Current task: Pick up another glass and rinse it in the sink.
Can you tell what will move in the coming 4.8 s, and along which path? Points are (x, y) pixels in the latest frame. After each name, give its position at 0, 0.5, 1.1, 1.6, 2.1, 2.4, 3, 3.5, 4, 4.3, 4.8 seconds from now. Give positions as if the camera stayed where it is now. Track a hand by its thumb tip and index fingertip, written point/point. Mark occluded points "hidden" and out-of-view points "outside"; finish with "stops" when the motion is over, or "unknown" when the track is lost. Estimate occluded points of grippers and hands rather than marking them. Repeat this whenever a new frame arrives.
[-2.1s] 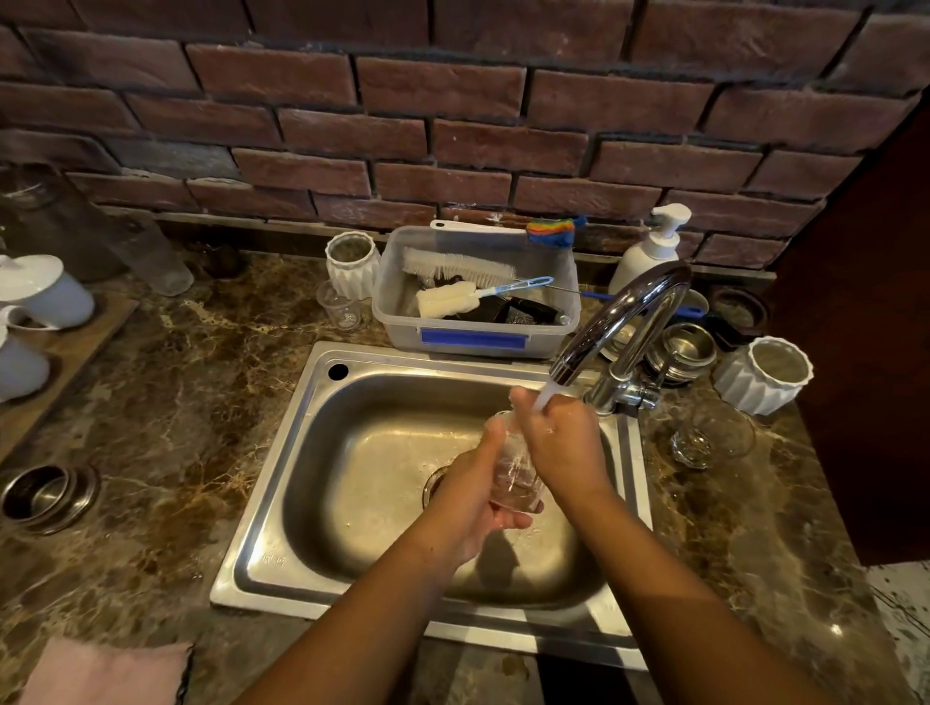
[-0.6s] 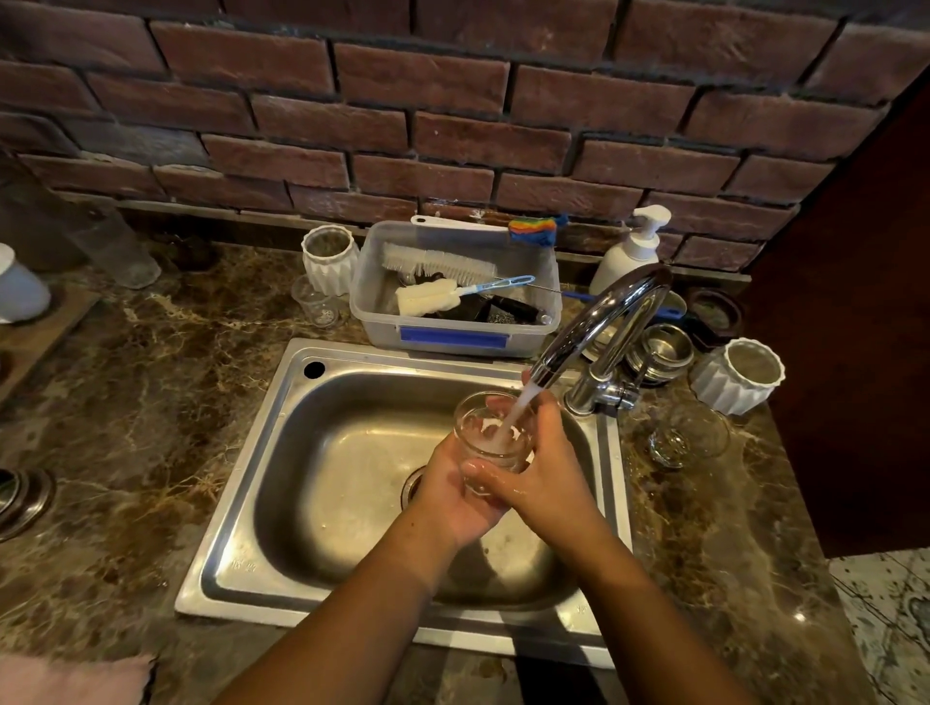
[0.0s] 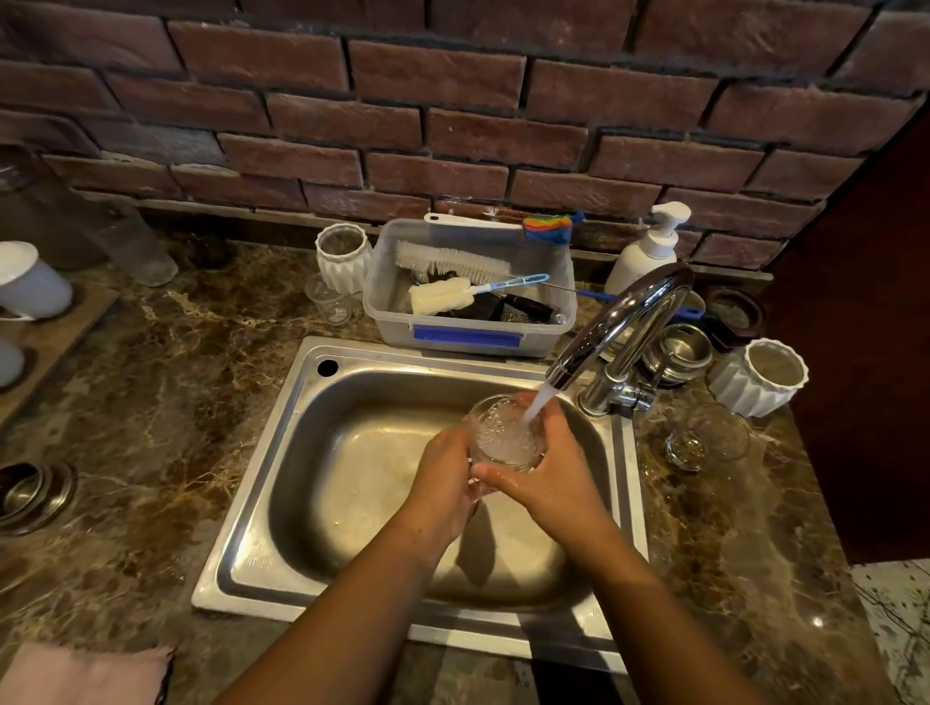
clear drinking glass: (504, 436) (513, 442) (509, 449) (513, 449) (502, 474) (498, 497) (492, 575) (487, 578) (627, 571) (695, 537) (702, 505)
left hand: (476, 421)/(499, 428) (475, 425)/(492, 428) (470, 426)/(486, 427) (474, 424)/(487, 428) (469, 423)/(502, 438) (467, 444)/(514, 461) (473, 511)/(495, 538) (467, 535)/(495, 553) (608, 547)/(618, 537) (700, 586)/(697, 518) (727, 550)/(714, 485)
right hand: (472, 471)/(513, 398) (483, 487)/(518, 407) (482, 489)/(508, 407) (485, 487)/(511, 412) (487, 486)/(507, 434) (502, 470)/(492, 459) (494, 516)/(472, 555) (493, 531)/(466, 566) (629, 577)/(639, 533) (704, 566)/(718, 511) (716, 546)/(723, 475)

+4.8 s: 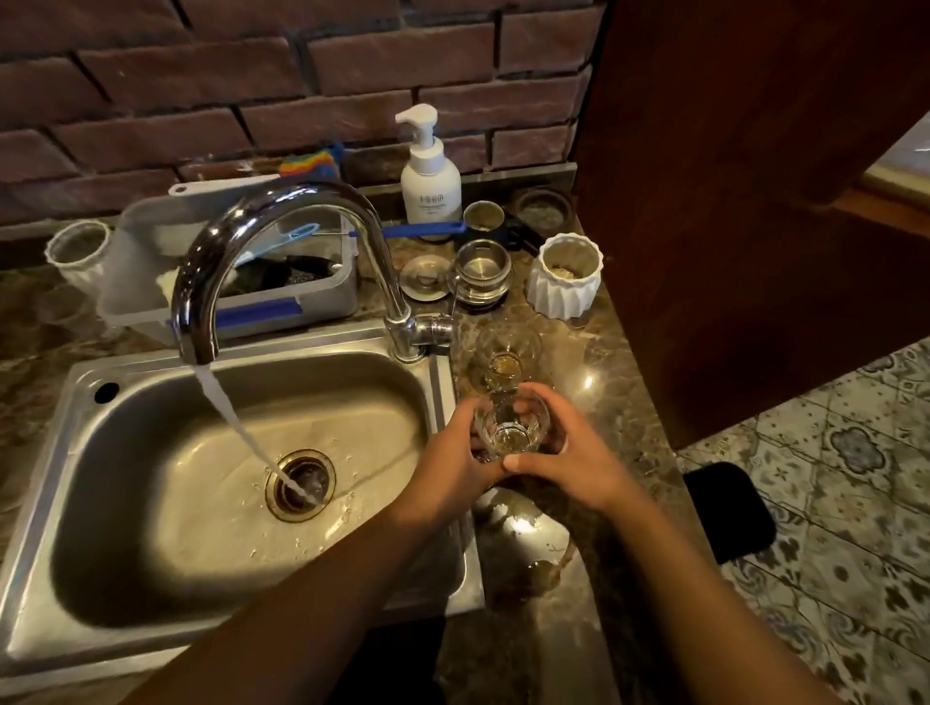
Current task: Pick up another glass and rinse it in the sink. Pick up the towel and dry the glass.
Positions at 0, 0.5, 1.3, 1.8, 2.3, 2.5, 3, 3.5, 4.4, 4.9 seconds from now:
clear drinking glass: (511, 424) (524, 427) (527, 430) (536, 423) stops
left hand: (524, 466)/(503, 404) (535, 458)/(517, 403) (503, 504)/(501, 438) (411, 618)/(392, 554) (414, 620)/(389, 571) (414, 618)/(388, 568) (415, 618)/(387, 565) (418, 622)/(391, 572) outside outside
right hand: (503, 467)/(519, 390) (523, 474)/(532, 390) (525, 496)/(564, 408) (438, 529)/(452, 493) (418, 315)/(464, 287) (427, 292)/(459, 272) (444, 315)/(462, 273) (436, 312)/(455, 269) (240, 696)/(254, 631) outside

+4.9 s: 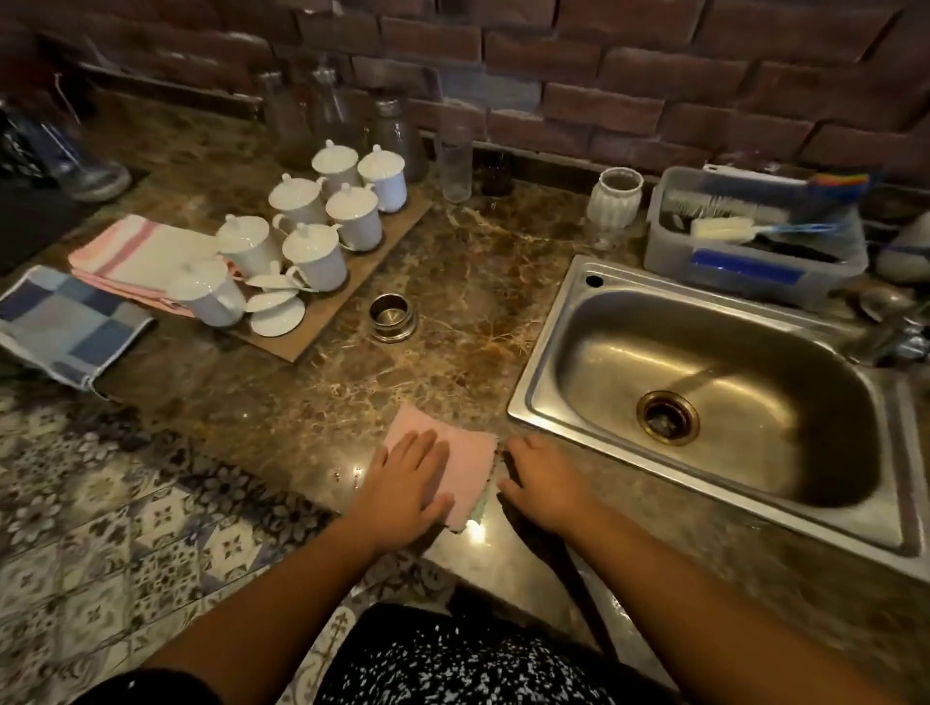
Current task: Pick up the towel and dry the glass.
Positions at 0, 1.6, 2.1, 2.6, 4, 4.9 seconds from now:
small pink towel with green edge: (443, 462) (607, 459) (928, 579) outside outside outside
left hand: (451, 489)/(443, 440) (592, 399)/(582, 399) outside outside outside outside
right hand: (498, 479)/(505, 452) (630, 402)/(644, 393) unknown

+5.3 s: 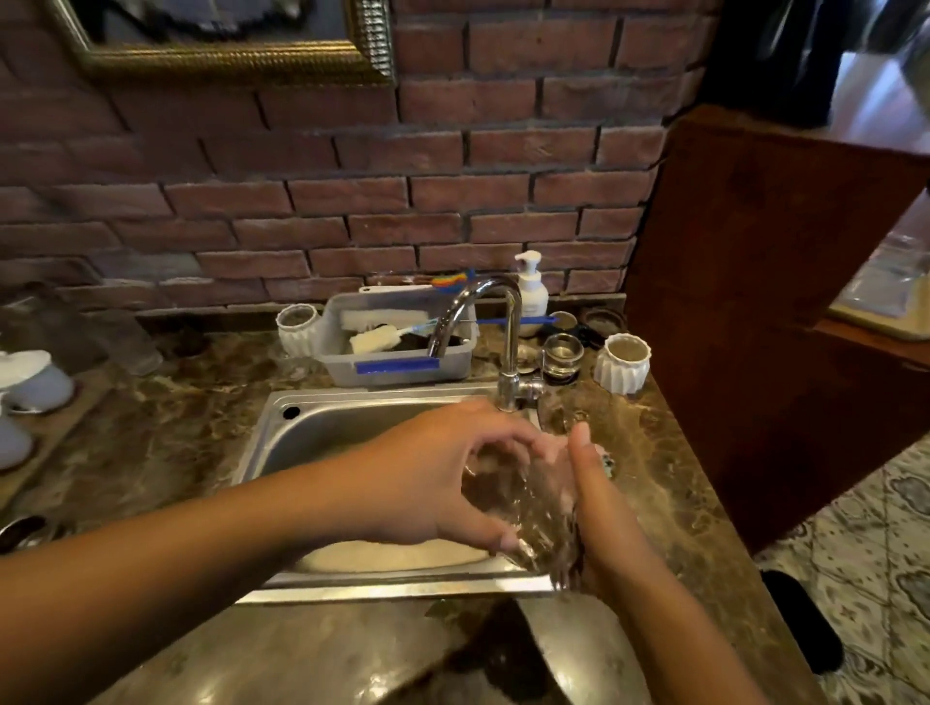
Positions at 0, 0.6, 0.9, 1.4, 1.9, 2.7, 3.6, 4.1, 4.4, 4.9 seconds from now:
clear drinking glass: (520, 501) (405, 530) (384, 480) (380, 490) (393, 554) (377, 460) (397, 531) (429, 442) (394, 433) (297, 483)
small pink towel with green edge: (567, 472) (444, 539) (403, 481) (418, 481) (387, 632) (402, 477) (439, 605) (414, 498) (457, 448) (424, 483)
left hand: (523, 542)/(560, 444) (387, 551)/(436, 458) (368, 487)/(398, 426) (368, 518)/(400, 428) (332, 609)/(448, 514) (368, 445)/(400, 387) (327, 569)/(431, 491) (372, 443)/(342, 374) (400, 464)/(346, 395) (267, 480)/(288, 438)
right hand: (572, 411)/(489, 443) (461, 440)/(411, 450) (397, 475)/(369, 429) (414, 438)/(370, 440) (373, 485)/(329, 497) (360, 514)/(380, 419) (463, 467)/(372, 467) (437, 448)/(387, 418) (424, 457)/(396, 460) (459, 441)/(424, 428)

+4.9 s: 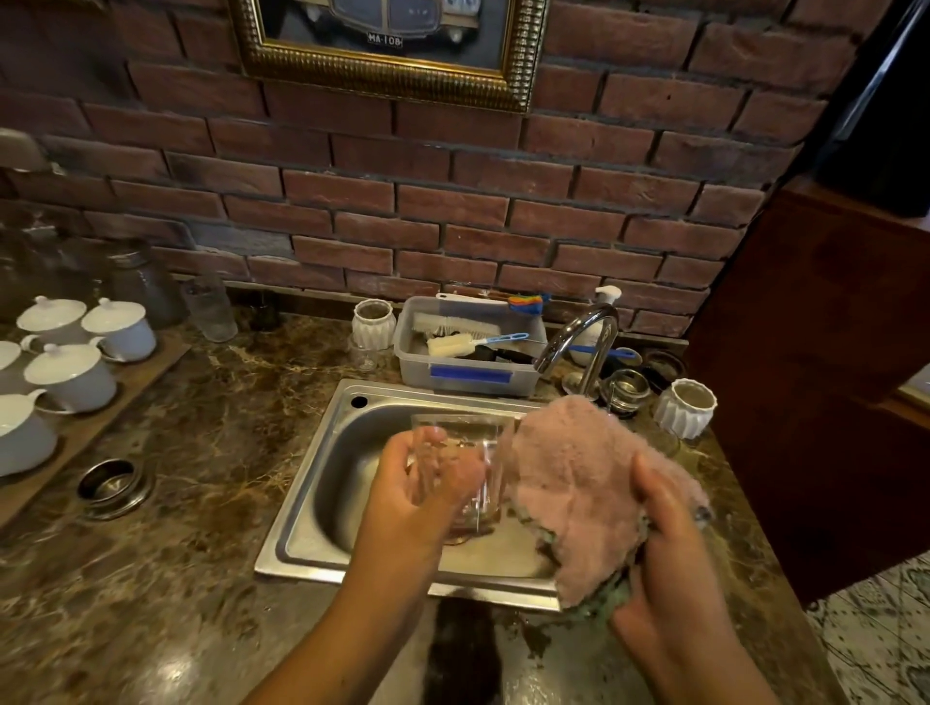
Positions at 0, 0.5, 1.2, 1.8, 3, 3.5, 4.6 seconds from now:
clear drinking glass: (461, 471) (465, 495) (475, 499) (487, 507) (476, 520) (487, 507) (481, 500)
small pink towel with green edge: (584, 491) (522, 454) (514, 515) (524, 523) (501, 538) (525, 522) (526, 516)
left hand: (492, 465)/(462, 428) (474, 460)/(462, 464) (484, 477)/(480, 456) (473, 460)/(487, 471) (466, 468)/(486, 483) (481, 481)/(493, 464) (483, 493)/(483, 460)
right hand: (632, 457)/(580, 440) (543, 441)/(517, 391) (494, 490)/(471, 459) (488, 527)/(529, 422) (472, 561)/(516, 428) (506, 503)/(528, 424) (501, 506)/(514, 422)

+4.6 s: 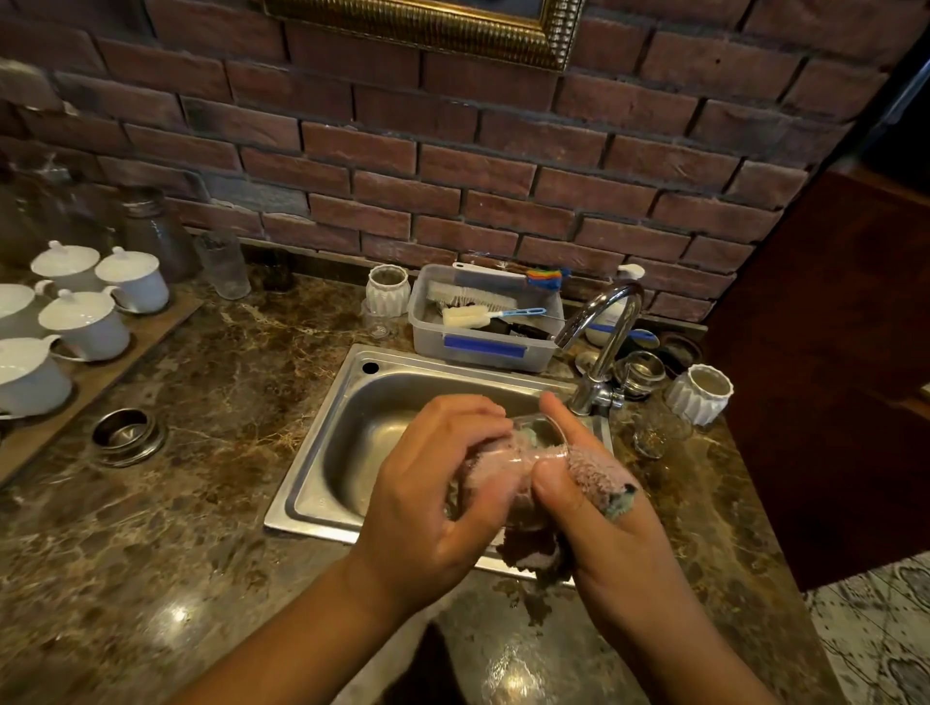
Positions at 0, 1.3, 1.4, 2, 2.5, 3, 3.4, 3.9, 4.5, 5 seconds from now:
clear drinking glass: (506, 468) (459, 567) (473, 548) (419, 503) (405, 482) (352, 502) (164, 524) (144, 511) (159, 522) (161, 527)
small pink towel with green edge: (552, 487) (496, 535) (513, 505) (549, 464) (507, 511) (417, 507) (199, 522) (192, 513) (185, 521) (191, 532)
left hand: (509, 461)/(509, 429) (482, 553)/(510, 565) (486, 543)/(507, 542) (450, 537)/(429, 458) (450, 548)/(406, 432) (395, 556)/(354, 467) (199, 565)/(160, 484) (169, 543)/(144, 481) (177, 550)/(159, 494) (176, 561)/(157, 497)
right hand: (529, 475)/(543, 391) (486, 491)/(453, 456) (528, 441)/(493, 432) (578, 450)/(600, 391) (541, 484)/(507, 445) (405, 512)/(372, 501) (198, 534)/(166, 506) (175, 515)/(191, 490) (175, 528)/(164, 506) (188, 532)/(179, 506)

